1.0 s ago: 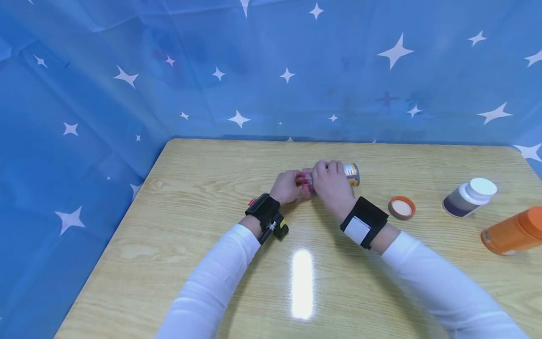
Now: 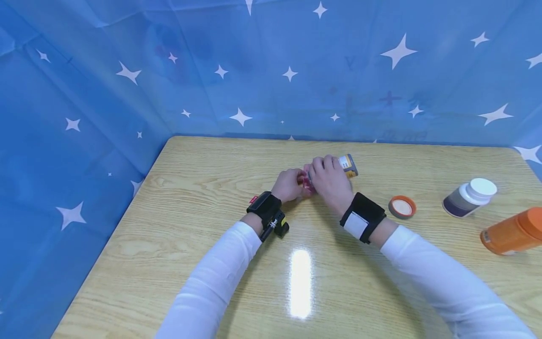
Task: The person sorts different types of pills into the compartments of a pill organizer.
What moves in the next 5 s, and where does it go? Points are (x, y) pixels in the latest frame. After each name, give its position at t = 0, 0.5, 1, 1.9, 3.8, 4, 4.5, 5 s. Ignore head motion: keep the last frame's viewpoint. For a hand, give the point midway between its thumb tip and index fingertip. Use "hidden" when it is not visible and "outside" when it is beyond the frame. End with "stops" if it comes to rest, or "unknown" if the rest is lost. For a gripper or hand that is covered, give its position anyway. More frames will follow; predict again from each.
gray pill bottle with yellow and white label: (336, 170) (335, 169) (332, 166) (338, 172) (335, 230) stops
right hand: (319, 174) (317, 174) (315, 174) (325, 170) (327, 227) (328, 229) (385, 205) (387, 205)

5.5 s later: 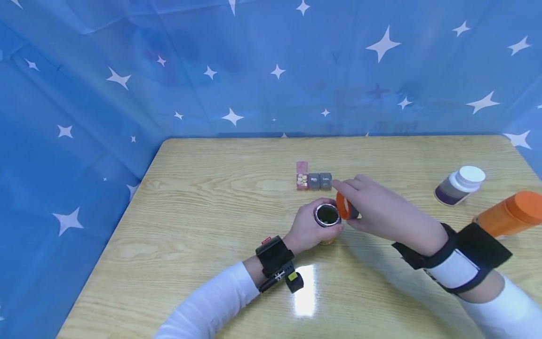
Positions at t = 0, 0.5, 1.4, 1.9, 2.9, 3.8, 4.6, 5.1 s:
gray pill bottle with yellow and white label: (327, 224) (326, 227) (326, 228) (324, 227) (327, 229) (326, 229) (423, 146) (430, 151)
gray bottle cap with orange inside: (346, 205) (327, 213) (327, 215) (326, 213) (328, 215) (329, 215) (433, 128) (441, 135)
left hand: (339, 215) (335, 217) (338, 220) (335, 219) (336, 220) (333, 222) (322, 215) (318, 213)
right hand: (340, 205) (322, 216) (316, 207) (319, 213) (323, 218) (322, 224) (424, 138) (437, 141)

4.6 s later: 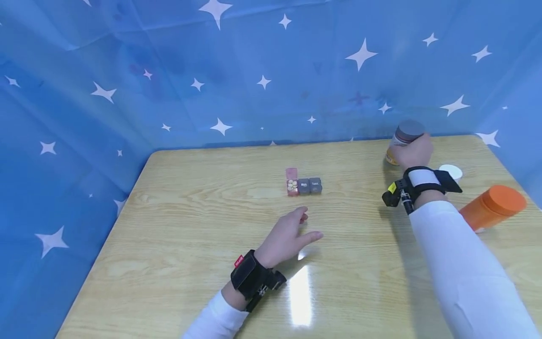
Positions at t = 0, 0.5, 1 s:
gray bottle cap with orange inside: (411, 130) (419, 136) (419, 137)
left hand: (312, 218) (309, 216) (287, 195)
right hand: (404, 140) (416, 143) (337, 139)

